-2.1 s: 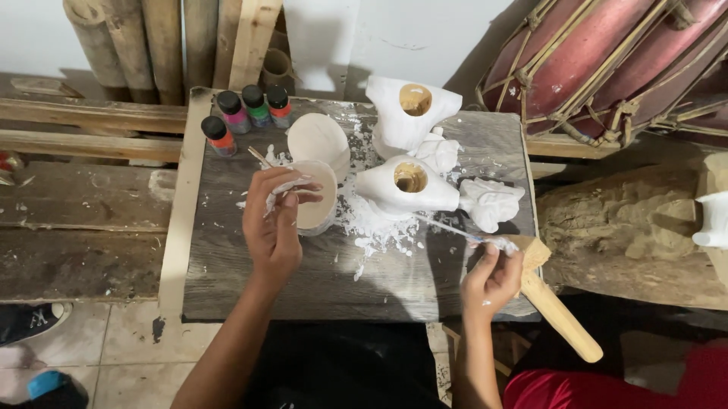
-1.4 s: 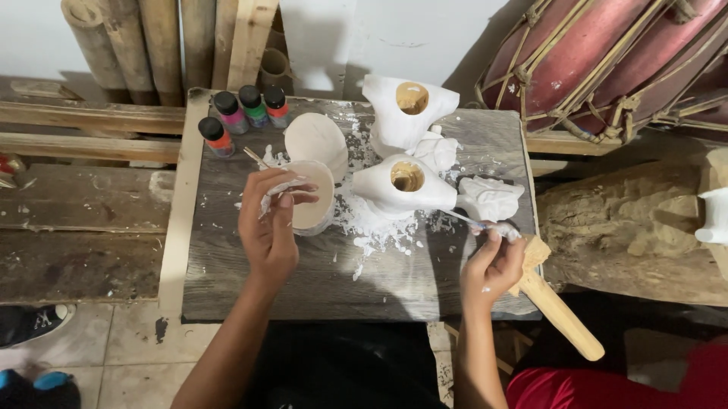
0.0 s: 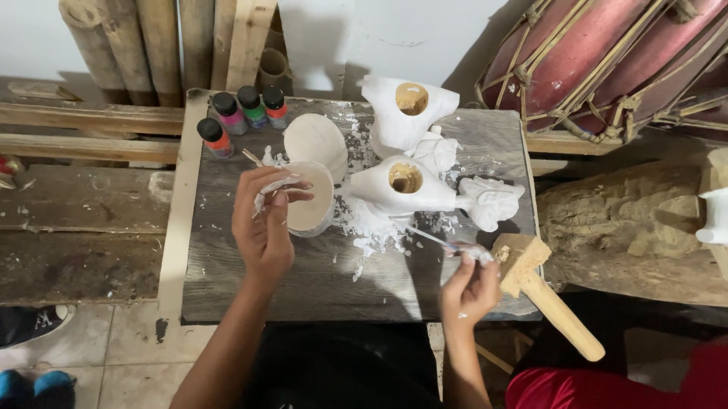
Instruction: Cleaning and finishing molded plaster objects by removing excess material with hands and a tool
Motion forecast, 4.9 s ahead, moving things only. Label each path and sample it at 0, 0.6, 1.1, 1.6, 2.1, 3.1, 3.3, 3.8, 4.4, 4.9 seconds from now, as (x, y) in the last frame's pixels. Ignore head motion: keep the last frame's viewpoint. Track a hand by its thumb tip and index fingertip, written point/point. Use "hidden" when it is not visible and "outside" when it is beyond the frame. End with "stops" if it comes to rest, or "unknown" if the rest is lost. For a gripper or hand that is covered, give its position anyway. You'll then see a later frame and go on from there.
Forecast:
thin paintbrush coated in white: (438, 241) (427, 242) (443, 238) (445, 237) (424, 251) (317, 214) stops
white puppet torso with neck hole: (403, 187) (403, 187) (403, 187) (403, 187) (403, 187) (403, 187) (403, 187) (407, 189) (410, 189) (449, 203)
left hand: (278, 193)/(292, 177) (268, 195)/(287, 180) (268, 192)/(285, 178) (272, 192)/(288, 176) (272, 193)/(286, 176) (258, 205)/(269, 186) (262, 205)/(269, 187) (257, 204)/(272, 189) (259, 203)/(270, 189) (270, 219)/(270, 197)
right hand: (468, 254)/(464, 255) (455, 263)/(451, 264) (476, 265)/(472, 265) (478, 260)/(475, 259) (456, 279)/(452, 274) (378, 257)/(380, 248) (389, 244)/(416, 238) (378, 230)/(444, 212) (371, 213)/(444, 195) (391, 229)/(467, 198)

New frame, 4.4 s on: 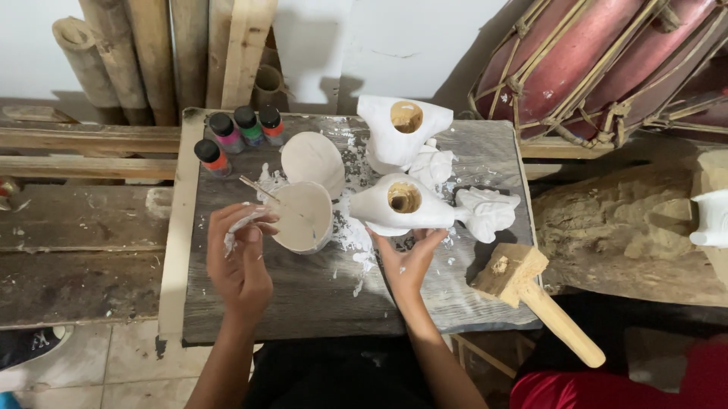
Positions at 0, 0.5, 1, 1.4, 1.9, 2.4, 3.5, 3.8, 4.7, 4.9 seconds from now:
white puppet torso with neck hole: (402, 206) (440, 221) (569, 186) (543, 213) (565, 216) (559, 174) (550, 124) (520, 123) (511, 141) (512, 139)
left hand: (251, 227)/(262, 212) (263, 244)/(262, 221) (451, 282)/(424, 184) (462, 277)/(450, 175) (479, 273)/(474, 200) (485, 218)/(451, 171) (479, 295)/(480, 239) (463, 299)/(472, 249) (443, 266)/(457, 237) (443, 263)/(456, 235)
right hand: (365, 228)/(437, 208) (385, 244)/(459, 212) (480, 249)/(527, 188) (471, 243)/(475, 218) (484, 259)/(493, 220) (475, 239)/(510, 196) (496, 171)/(514, 149) (483, 173)/(493, 147) (479, 182)/(489, 146) (480, 181)/(491, 146)

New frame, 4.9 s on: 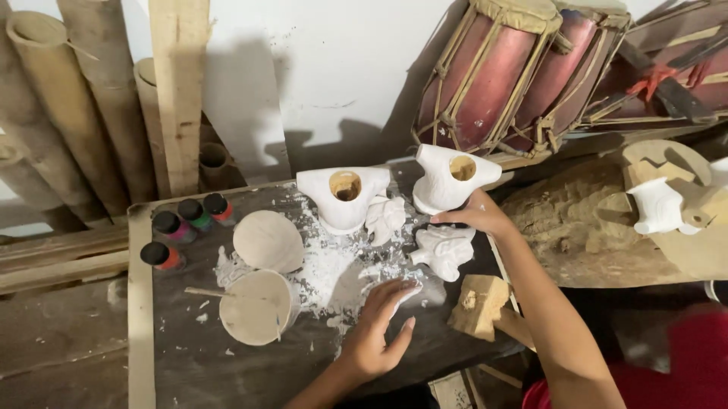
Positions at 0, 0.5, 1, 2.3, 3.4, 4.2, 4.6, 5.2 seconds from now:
left hand: (411, 318)/(417, 288) (393, 332)/(397, 297) (394, 330)/(399, 301) (364, 328)/(365, 313) (295, 332)/(287, 305) (354, 322)/(365, 307) (352, 321)/(367, 307) (385, 317)/(378, 279)
right hand: (434, 220)/(437, 183) (477, 246)/(483, 203) (486, 245)/(504, 220) (280, 355)/(281, 330) (305, 343)/(304, 312) (486, 267)/(488, 249) (515, 276)/(517, 260) (507, 245)/(511, 222)

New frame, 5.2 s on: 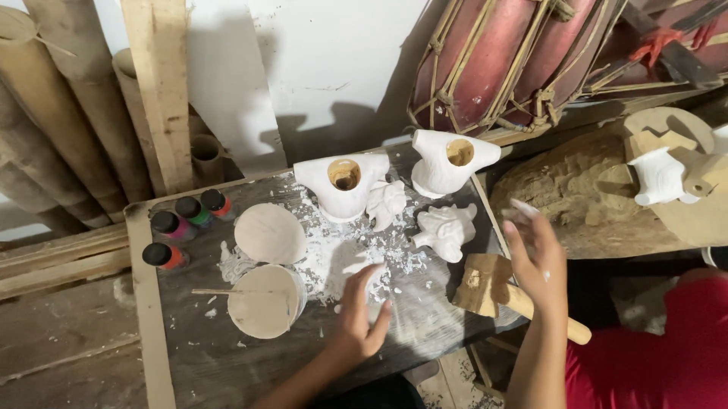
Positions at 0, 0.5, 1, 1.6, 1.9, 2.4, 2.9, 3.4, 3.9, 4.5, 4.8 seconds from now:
large white carved puppet head: (446, 229) (446, 229) (446, 229) (446, 229) (446, 229) (446, 229) (446, 229) (450, 241) (407, 262) (374, 277) (376, 274)
left hand: (389, 304)/(380, 267) (417, 274)/(398, 235) (417, 275)/(396, 238) (413, 274)/(396, 234) (413, 276)/(393, 236) (414, 271)/(392, 233) (417, 270)/(397, 231) (417, 291)/(416, 262) (366, 338)/(326, 312) (358, 344)/(312, 315) (359, 341)/(317, 313)
right hand: (508, 226)/(512, 203) (485, 197)/(484, 188) (486, 198)/(483, 189) (482, 196)/(492, 186) (482, 197)/(484, 190) (484, 195)/(484, 188) (493, 199)/(491, 193) (503, 217)/(498, 185) (470, 242)/(467, 194) (437, 271)/(425, 218) (441, 274)/(428, 222)

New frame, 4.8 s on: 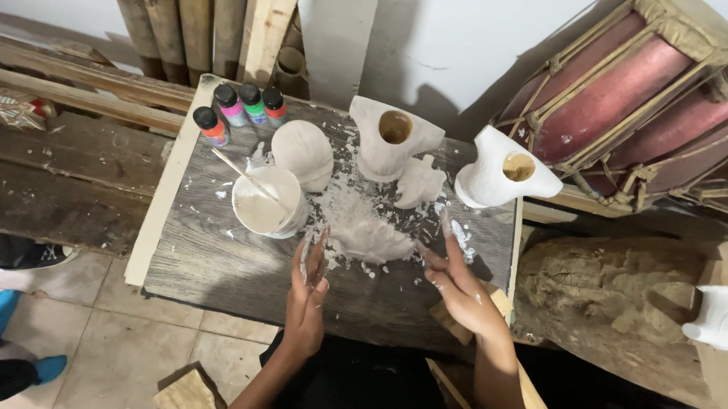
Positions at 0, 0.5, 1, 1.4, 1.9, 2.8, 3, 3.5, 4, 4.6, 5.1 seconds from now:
large white carved puppet head: (373, 239) (383, 232) (378, 228) (376, 231) (378, 237) (381, 231) (379, 228) (381, 228) (374, 221) (372, 220) (365, 225)
left hand: (324, 280)/(304, 239) (336, 299)/(313, 249) (344, 296)/(324, 265) (337, 280)/(318, 258) (353, 286)/(346, 248) (362, 289)/(361, 230) (366, 281)/(360, 227) (365, 279)/(362, 220) (361, 273)/(345, 209) (362, 272)/(343, 212) (358, 272)/(337, 214)
right hand: (432, 270)/(447, 217) (433, 265)/(456, 212) (412, 241)/(431, 188) (408, 233)/(432, 167) (427, 230)/(433, 179) (416, 224)/(418, 181) (419, 225)/(421, 188) (414, 224)/(416, 198) (406, 221)/(405, 198) (408, 219)/(405, 199) (358, 214)/(357, 206)

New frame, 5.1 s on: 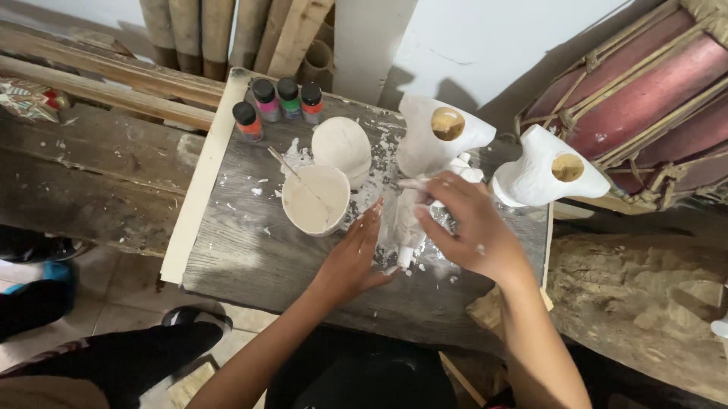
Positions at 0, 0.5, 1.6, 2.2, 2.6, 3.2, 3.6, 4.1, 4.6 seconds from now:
thin paintbrush coated in white: hidden (319, 216) (333, 194) (473, 209) (472, 217) (476, 218) (475, 228) (473, 236) (473, 237)
large white carved puppet head: (405, 222) (420, 193) (420, 202) (413, 216) stops
left hand: (399, 269)/(383, 211) (403, 272)/(382, 233) (403, 268)/(392, 228) (404, 265)/(391, 211) stops
right hand: (418, 213)/(417, 205) (325, 245)/(337, 229) (330, 202)/(336, 203) (531, 207)/(523, 202) (525, 219)/(518, 220) (532, 217)/(524, 215) (531, 222)/(519, 220) (525, 240)/(514, 238) (529, 239)/(519, 240)

